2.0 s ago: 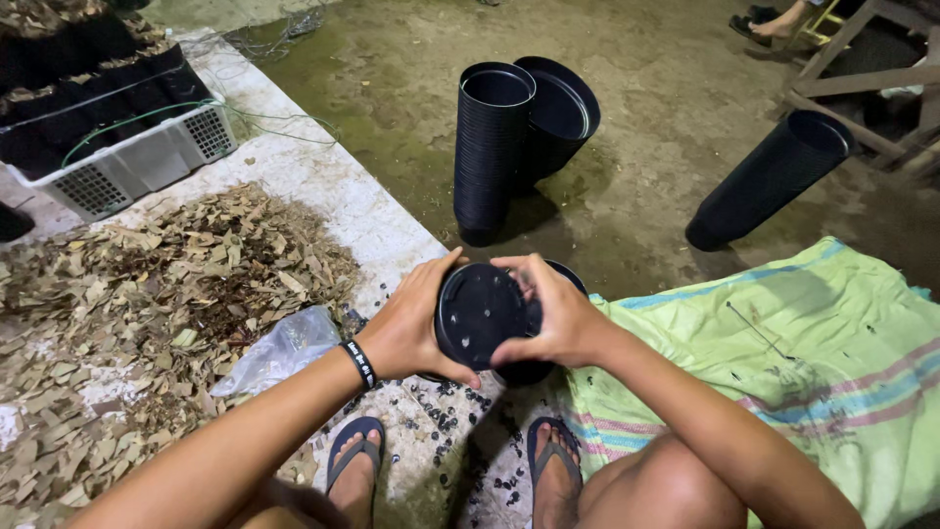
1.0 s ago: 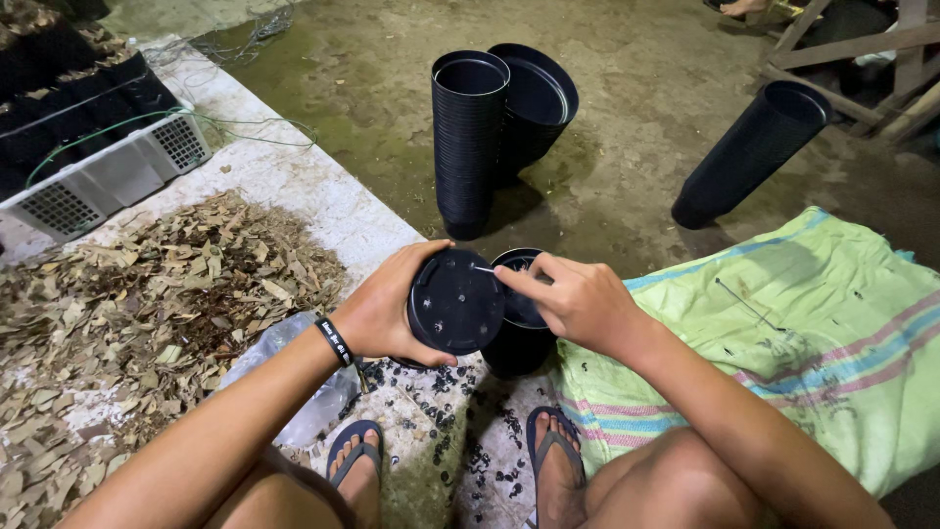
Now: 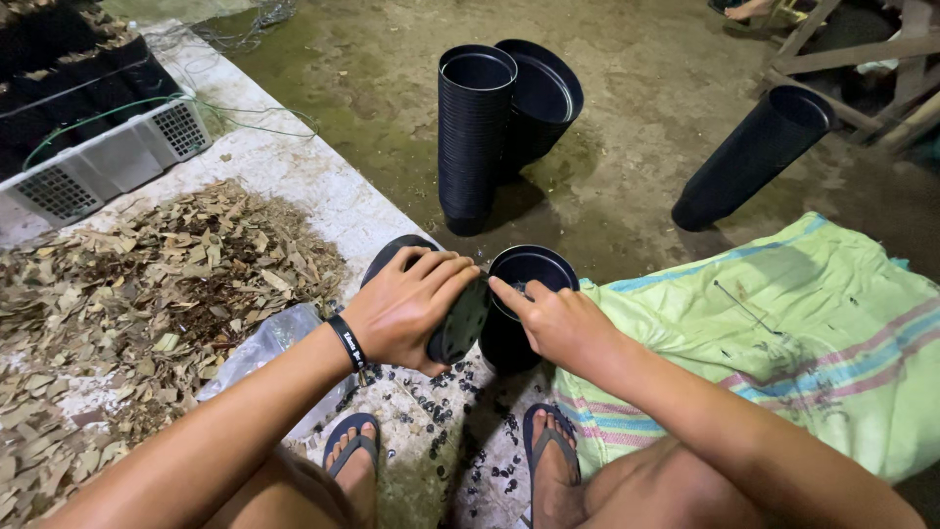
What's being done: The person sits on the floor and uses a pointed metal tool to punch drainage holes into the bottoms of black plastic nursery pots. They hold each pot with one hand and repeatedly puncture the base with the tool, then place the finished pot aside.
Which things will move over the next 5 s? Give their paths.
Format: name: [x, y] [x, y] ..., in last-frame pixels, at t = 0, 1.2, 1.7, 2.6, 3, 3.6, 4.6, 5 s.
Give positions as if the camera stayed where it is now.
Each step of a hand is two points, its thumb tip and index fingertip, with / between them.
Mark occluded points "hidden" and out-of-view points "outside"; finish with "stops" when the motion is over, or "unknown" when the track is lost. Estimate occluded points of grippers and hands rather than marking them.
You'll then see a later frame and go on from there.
black plastic nursery pot: [438, 301] [438, 287] [438, 279] [455, 316] [472, 320] [463, 317] [454, 305] [439, 288]
small pointed metal knife: [502, 285] [517, 288] [513, 292] [548, 319] [536, 316] [534, 309] [504, 326] [507, 320]
left hand: [443, 366]/[473, 266] [447, 358]/[472, 255] [454, 330]/[485, 264] [454, 384]/[473, 277] [463, 380]/[472, 261] [454, 376]/[460, 257] [459, 357]/[447, 247] [449, 356]/[466, 254]
right hand: [533, 316]/[498, 280] [517, 299]/[518, 284] [515, 292]/[510, 299] [571, 325]/[556, 348] [554, 329]/[551, 312] [552, 320]/[538, 298] [536, 338]/[508, 308] [513, 326]/[517, 336]

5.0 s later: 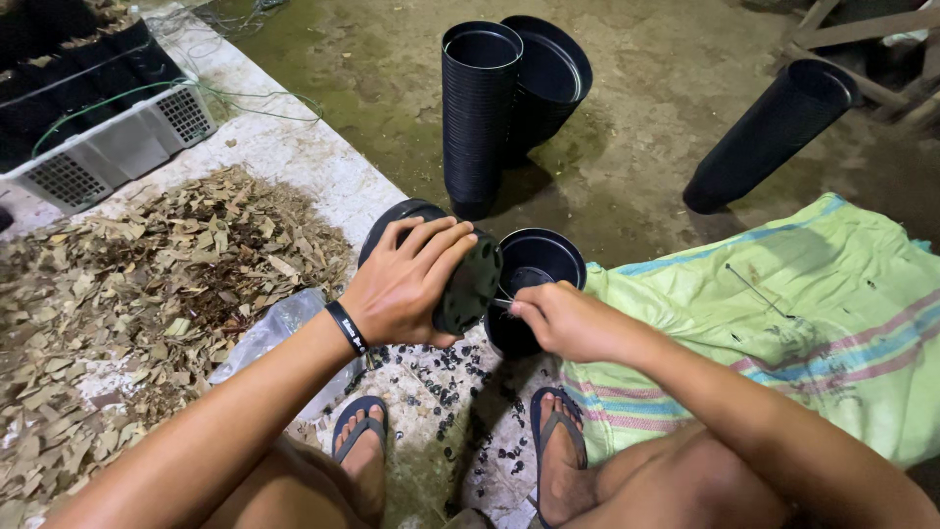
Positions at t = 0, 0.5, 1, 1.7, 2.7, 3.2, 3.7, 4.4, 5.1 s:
black plastic nursery pot: [441, 269] [431, 256] [429, 255] [424, 249] [431, 250] [455, 291] [454, 314] [436, 299] [425, 270]
small pointed metal knife: [510, 303] [505, 293] [507, 293] [497, 296] [523, 291] [500, 292] [477, 306] [475, 310] [475, 295]
left hand: [450, 337]/[469, 234] [449, 328]/[452, 221] [456, 315]/[448, 215] [451, 314]/[456, 224] [456, 307]/[421, 198] [457, 346]/[449, 229] [459, 362]/[462, 250] [451, 352]/[457, 249] [452, 332]/[456, 231]
right hand: [516, 309]/[520, 318] [515, 302]/[517, 295] [517, 304]/[512, 286] [502, 301]/[498, 301] [540, 294]/[530, 321] [513, 308]/[510, 288] [493, 318]/[481, 290] [486, 323]/[491, 297] [492, 311]/[487, 290]

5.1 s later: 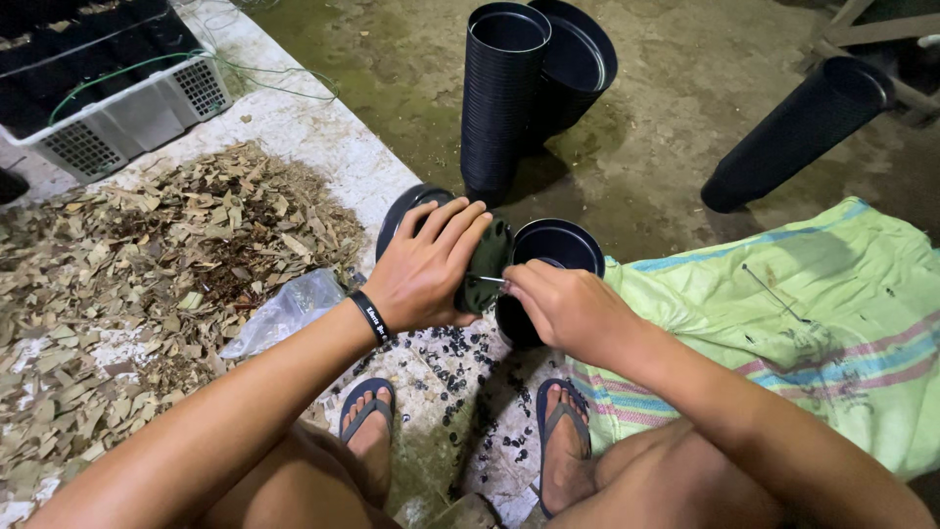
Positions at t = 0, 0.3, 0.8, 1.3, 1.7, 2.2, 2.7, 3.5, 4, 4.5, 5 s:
black plastic nursery pot: [449, 253] [441, 232] [437, 225] [440, 223] [447, 233] [466, 248] [489, 198] [456, 214] [441, 237] stops
small pointed metal knife: [499, 281] [494, 287] [491, 282] [493, 285] [500, 275] [554, 219] [597, 165] [486, 200] [571, 226] [638, 204] [623, 205]
left hand: [473, 317]/[483, 215] [469, 276]/[482, 204] [470, 287]/[476, 193] [467, 253]/[480, 199] [474, 296]/[454, 183] [469, 312]/[445, 182] [478, 272]/[423, 160] [462, 257]/[441, 207] [440, 288]/[411, 257] [573, 314]/[566, 303] [569, 301]/[568, 300]
right hand: [516, 297]/[512, 276] [509, 291]/[497, 284] [502, 305]/[499, 287] [507, 292]/[496, 317] [520, 284]/[509, 310] [561, 233]/[557, 259] [562, 199]/[583, 193] [469, 212]/[476, 198] [559, 236]/[566, 232] [614, 216]/[621, 222] [606, 219]/[604, 220]

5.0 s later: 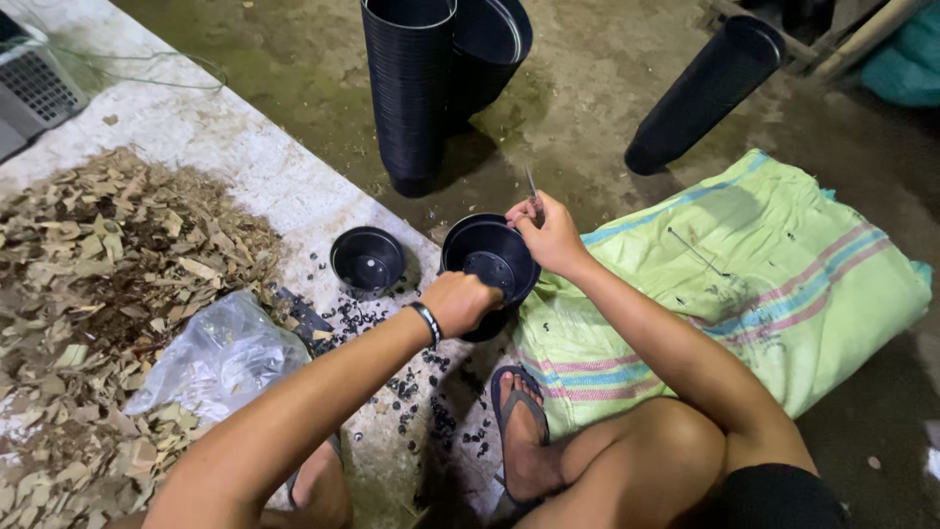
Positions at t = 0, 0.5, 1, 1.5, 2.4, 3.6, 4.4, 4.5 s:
black plastic nursery pot: [489, 260] [491, 243] [401, 237] [385, 307] [374, 306] [372, 311] [328, 267] [326, 265]
small pointed metal knife: [535, 198] [580, 156] [462, 214] [418, 282] [421, 265] [400, 262] [402, 253] [399, 251]
left hand: [492, 308]/[491, 305] [458, 231]/[454, 227] [342, 236]/[342, 224] [380, 376]/[367, 234] [381, 363]/[361, 245] [386, 363]/[369, 248] [359, 341]/[364, 233] [363, 338]/[358, 229]
right hand: [519, 215]/[518, 216] [546, 170]/[555, 178] [422, 297]/[440, 176] [425, 368]/[409, 277] [426, 283]/[436, 267] [403, 272]/[420, 253] [406, 258]/[417, 261] [404, 257]/[401, 241]

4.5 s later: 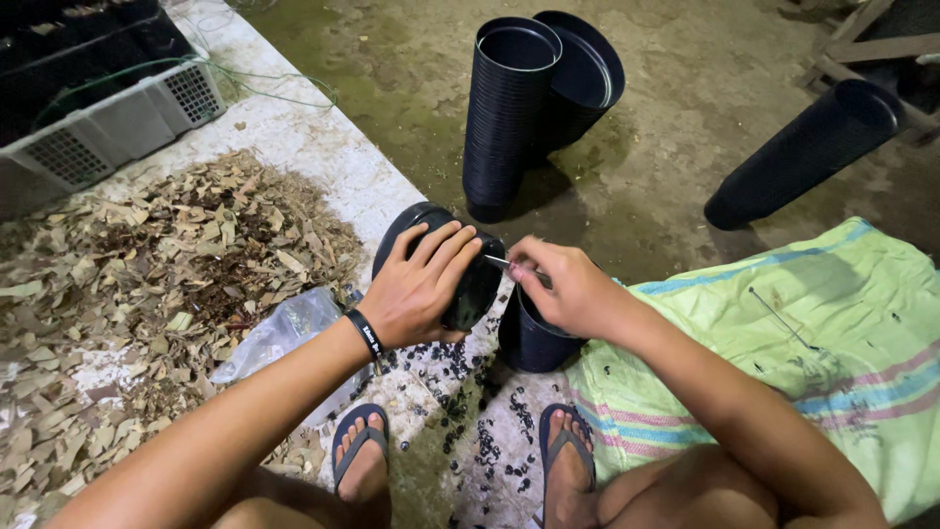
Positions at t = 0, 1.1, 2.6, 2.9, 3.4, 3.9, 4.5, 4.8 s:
black plastic nursery pot: [444, 267] [437, 244] [431, 238] [438, 238] [436, 247] [436, 265] [432, 276] [437, 269]
small pointed metal knife: [510, 264] [505, 255] [500, 259] [499, 255] [503, 262] [497, 265] [490, 270] [502, 270]
left hand: [458, 341]/[476, 240] [470, 309]/[466, 215] [454, 278]/[474, 221] [461, 278]/[476, 220] [460, 283]/[488, 225] [450, 333]/[481, 233] [447, 340]/[478, 245] [456, 339]/[472, 233]
right hand: [514, 271]/[512, 255] [511, 265]/[514, 257] [500, 268]/[492, 273] [502, 259]/[494, 271] [497, 268]/[495, 277] [497, 277]/[500, 270] [490, 285]/[489, 275] [496, 277]/[498, 269]

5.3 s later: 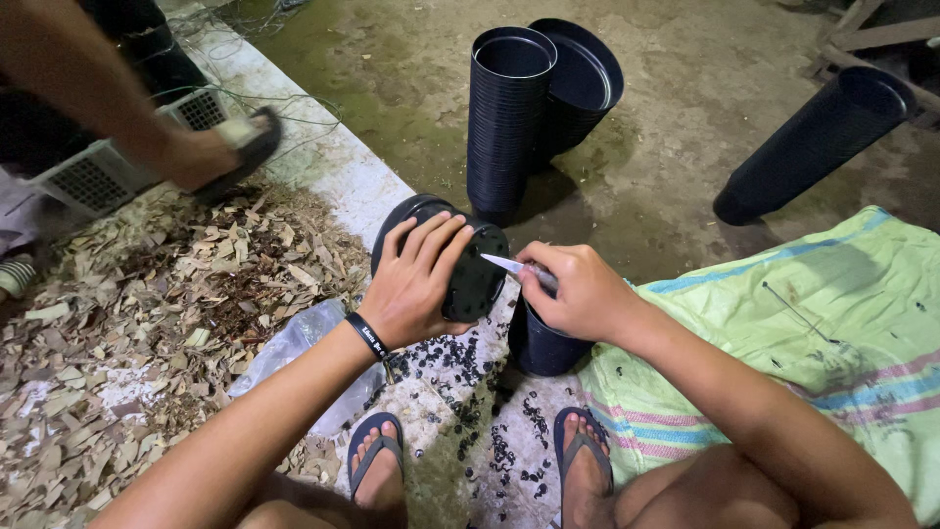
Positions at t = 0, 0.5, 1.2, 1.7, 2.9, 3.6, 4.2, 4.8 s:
black plastic nursery pot: [445, 259] [438, 247] [445, 253] [443, 262] [450, 277] [433, 260] [443, 270] [426, 271]
small pointed metal knife: [519, 269] [499, 276] [491, 273] [510, 256] [508, 275] [512, 271] [500, 266] [494, 272]
left hand: [469, 329]/[466, 226] [457, 282]/[476, 237] [470, 314]/[465, 232] [464, 317]/[440, 219] [458, 332]/[447, 224] [450, 325]/[444, 215] [453, 328]/[435, 215] [444, 331]/[444, 224]
right hand: [520, 276]/[522, 267] [498, 280]/[488, 286] [503, 288]/[498, 275] [527, 261]/[515, 279] [526, 282]/[518, 258] [522, 282]/[523, 279] [540, 287]/[513, 255] [512, 292]/[515, 281]

